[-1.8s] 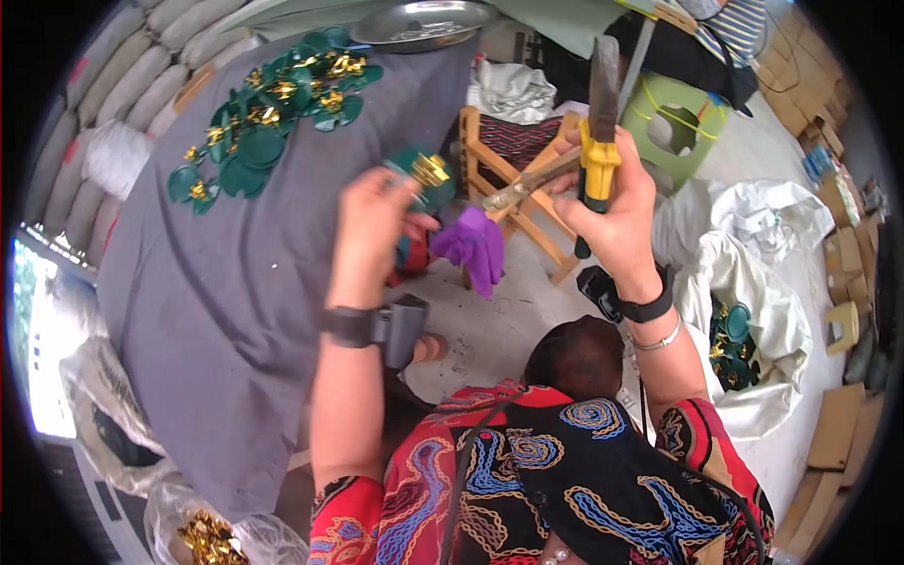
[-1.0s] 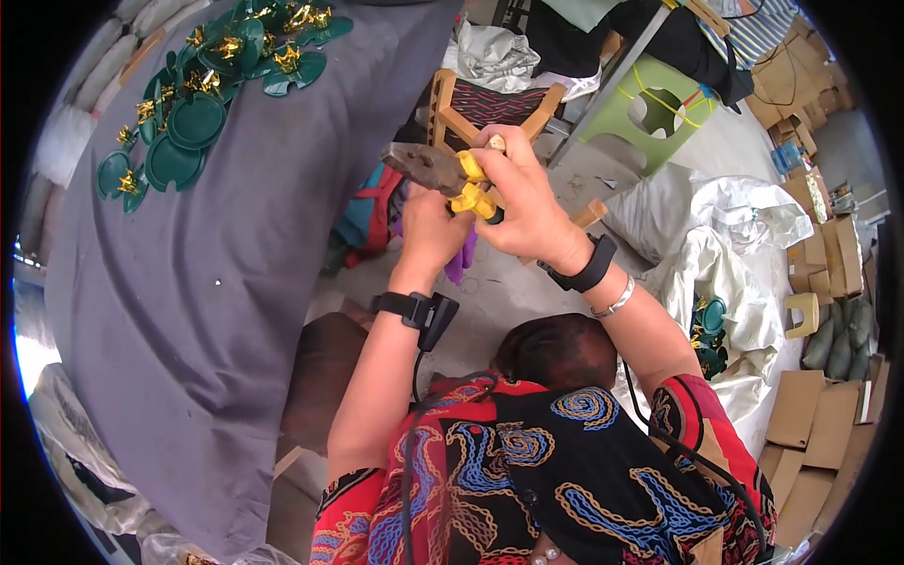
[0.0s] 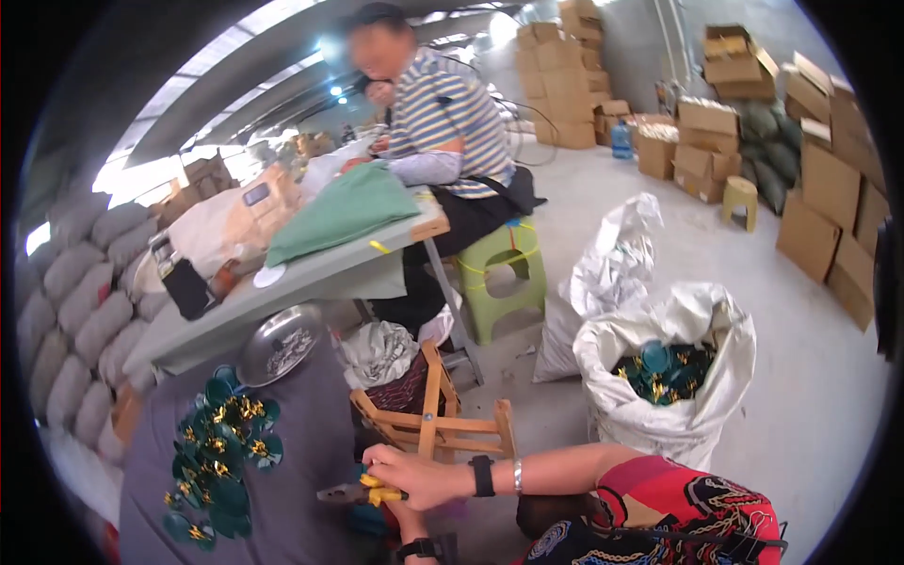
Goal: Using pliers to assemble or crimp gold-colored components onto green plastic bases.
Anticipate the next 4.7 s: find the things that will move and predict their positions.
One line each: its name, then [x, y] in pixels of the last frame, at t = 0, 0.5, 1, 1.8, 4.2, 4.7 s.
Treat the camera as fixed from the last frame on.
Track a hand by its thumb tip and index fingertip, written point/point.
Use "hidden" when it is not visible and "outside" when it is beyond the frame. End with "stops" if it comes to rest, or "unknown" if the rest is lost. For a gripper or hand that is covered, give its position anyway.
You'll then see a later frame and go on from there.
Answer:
yellow-handled pliers: [367, 492] [446, 541] [502, 451] [436, 458] [382, 446] [401, 420]
short wooden punch stick: [432, 449] [463, 459] [466, 483] [422, 502] [404, 452] [403, 447]
green disc with gold ornament: hidden hidden hidden [169, 524] [416, 467] [414, 469]
left hand: [409, 462]/[396, 451] [493, 377]/[489, 365] [395, 412]/[395, 405] [166, 524]/[147, 517] [417, 463]/[408, 459] [413, 462]/[401, 456]
right hand: [395, 494]/[375, 476] [493, 542]/[474, 517] [495, 484]/[465, 436] [443, 488]/[416, 453] [405, 451]/[372, 428] [427, 437]/[412, 415]

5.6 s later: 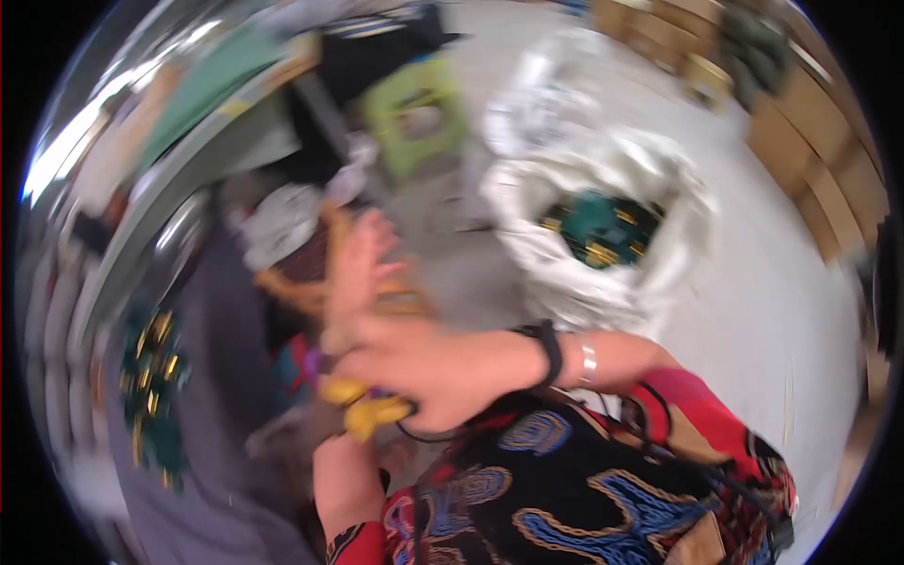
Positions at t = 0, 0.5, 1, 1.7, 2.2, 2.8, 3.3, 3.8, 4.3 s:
yellow-handled pliers: [356, 407] [316, 378] [298, 386] [325, 359] [318, 336] [323, 333] [330, 327] [332, 322] [353, 282]
short wooden punch stick: [333, 343] [320, 418] [298, 345] hidden hidden hidden [339, 376] [339, 368] [335, 328]
green disc with gold ornament: [173, 467] [173, 467] [173, 467] [173, 467] [173, 467] [173, 467] [195, 438] [225, 401] [265, 358]
right hand: [401, 411]/[350, 382] [341, 409]/[305, 375] [327, 407]/[295, 374] [341, 388]/[313, 348] [334, 374]/[318, 348] [334, 364]/[317, 331] [352, 357]/[317, 325] [349, 355]/[328, 316] [350, 326]/[333, 283]

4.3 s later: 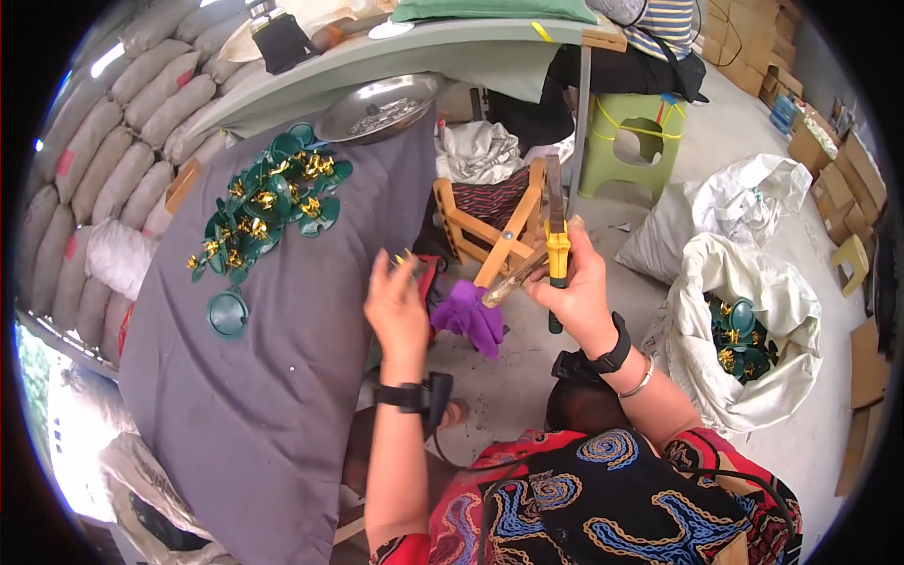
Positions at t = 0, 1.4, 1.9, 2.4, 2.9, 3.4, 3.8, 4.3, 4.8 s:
yellow-handled pliers: [557, 247] [464, 280] [561, 131] [420, 308] [515, 383] [547, 303] [507, 319] [553, 235] [455, 263]
short wooden punch stick: [514, 278] hidden [476, 271] [496, 285] [537, 315] [512, 337] [486, 359] [518, 279] [472, 230]
green disc with gold ornament: [405, 266] hidden [489, 293] [561, 271] [646, 245] hidden hidden hidden hidden
green disc with gold ornament: [227, 312] [227, 312] [227, 312] [227, 312] [227, 312] [227, 312] [235, 313] [454, 277] [467, 294]
left hand: [405, 281]/[410, 256] [483, 294]/[473, 281] [480, 291]/[465, 281] [464, 286]/[453, 266] [624, 226]/[623, 216] [408, 249]/[405, 235] [231, 311]/[218, 303] [452, 296]/[461, 277] [470, 320]/[480, 295]
right hand: [530, 283]/[537, 237] [483, 299]/[457, 262] [528, 223]/[502, 170] [452, 314]/[438, 291] [537, 405]/[531, 363] [541, 354]/[534, 297] [509, 367]/[497, 313] [540, 279]/[539, 234] [471, 288]/[458, 248]

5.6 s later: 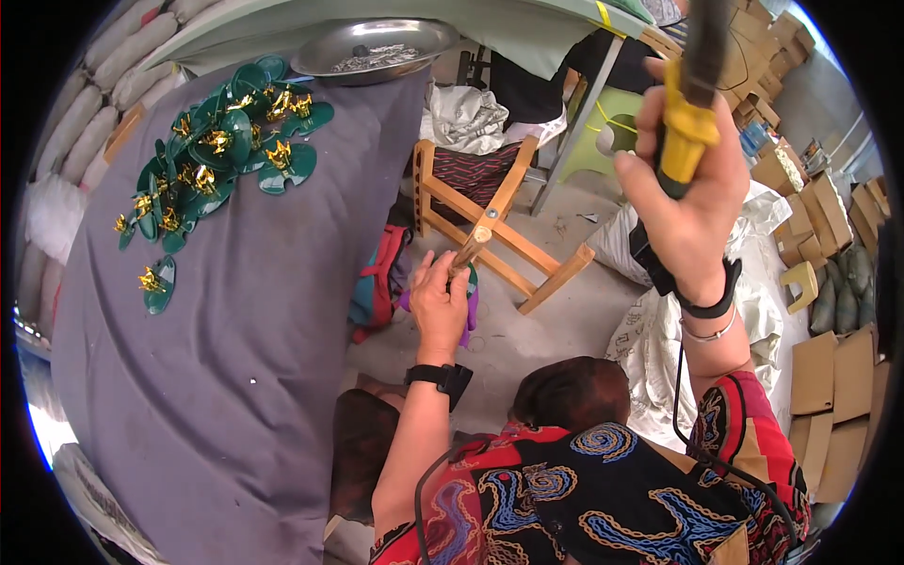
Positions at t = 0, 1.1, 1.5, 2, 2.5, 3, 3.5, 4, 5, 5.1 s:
yellow-handled pliers: [689, 113] [624, 241] [569, 274] [615, 238] [581, 256] [538, 224] [443, 247] [533, 182] [595, 397] [603, 381]
short wooden punch stick: [470, 249] [591, 263] [575, 266] [552, 270] [527, 290] [499, 253] [477, 239] [463, 231] [626, 295] [632, 288]
green disc with gold ornament: [468, 281] [461, 264] [754, 260] hidden hidden hidden hidden hidden hidden hidden
green disc with gold ornament: [158, 284] [158, 284] [158, 284] [158, 284] [315, 278] [456, 275] [447, 277] [468, 276] [757, 299] [773, 341]
left hand: [465, 271]/[453, 255] [455, 271]/[433, 236] [719, 230]/[701, 204] [260, 126]/[237, 117] [171, 244]/[163, 238] [450, 278]/[439, 247] [458, 272]/[449, 250] [462, 263]/[448, 250] [661, 220]/[645, 195] [630, 214]/[607, 187]
right hand: [616, 169]/[630, 90] [600, 270]/[617, 236] [563, 285]/[574, 263] [593, 279]/[594, 231] [561, 297]/[559, 238] [529, 266]/[531, 208] [468, 272]/[455, 227] [564, 211]/[563, 159] [595, 421]/[617, 367] [598, 409]/[619, 353]

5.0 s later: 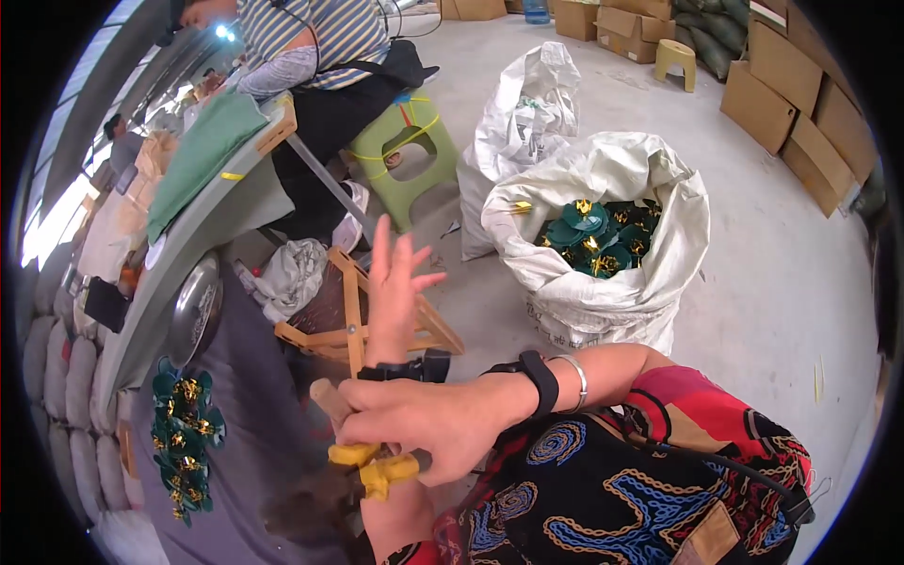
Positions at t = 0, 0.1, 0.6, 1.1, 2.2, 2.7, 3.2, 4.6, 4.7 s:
yellow-handled pliers: [360, 473] [366, 457] [328, 391] [417, 410] [431, 386] [501, 297] [511, 282] [502, 272] [509, 279]
short wooden punch stick: [329, 400] [335, 388] [333, 349] [404, 372] [424, 354] hidden hidden hidden hidden
green disc with gold ornament: [520, 209] [589, 213] hidden hidden hidden hidden hidden hidden hidden
white woven sack of green discs: [600, 240] [600, 240] [600, 240] [600, 240] [612, 259] [596, 244] [592, 249] [611, 249] [610, 249]
left hand: [397, 248]/[389, 231] [375, 273]/[363, 258] [308, 407]/[326, 358] [384, 393]/[398, 372] [408, 365]/[421, 353] [505, 280]/[501, 270] [516, 261]/[518, 262] [498, 252]/[505, 247] [498, 255]/[504, 251]
right hand: [399, 477]/[354, 449] [398, 467]/[353, 437] [367, 402]/[340, 372] [469, 288]/[464, 268] [543, 216]/[530, 186] [646, 187]/[649, 151] [655, 220]/[682, 183] [718, 186]/[722, 177] [716, 190]/[725, 176]

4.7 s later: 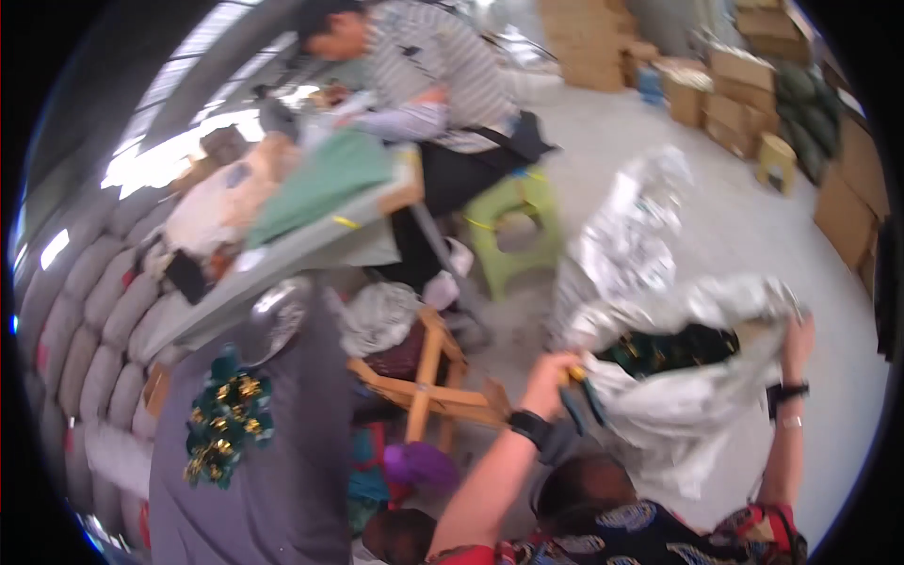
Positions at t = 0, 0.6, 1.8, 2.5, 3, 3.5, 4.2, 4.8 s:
yellow-handled pliers: [576, 384] [542, 386] [523, 376] [388, 443] [386, 462] [372, 478] [387, 435] [386, 451]
short wooden punch stick: hidden [562, 362] [534, 347] [382, 416] [379, 434] [363, 454] [374, 468] hidden
white woven sack of green discs: [678, 370] [657, 346] [659, 367] stops
left hand: [572, 360]/[579, 355] [553, 376]/[558, 364] [525, 356]/[533, 346] [395, 431]/[385, 413] [392, 447]/[385, 433] [363, 461]/[367, 454] [367, 457]/[371, 447] [381, 463]/[386, 454]
right hand: [790, 316]/[800, 301] [648, 281]/[641, 269] [635, 412]/[637, 396] [440, 488]/[422, 433] [419, 506]/[404, 448] [403, 509]/[380, 462] [398, 475]/[382, 451] [401, 484]/[383, 462]

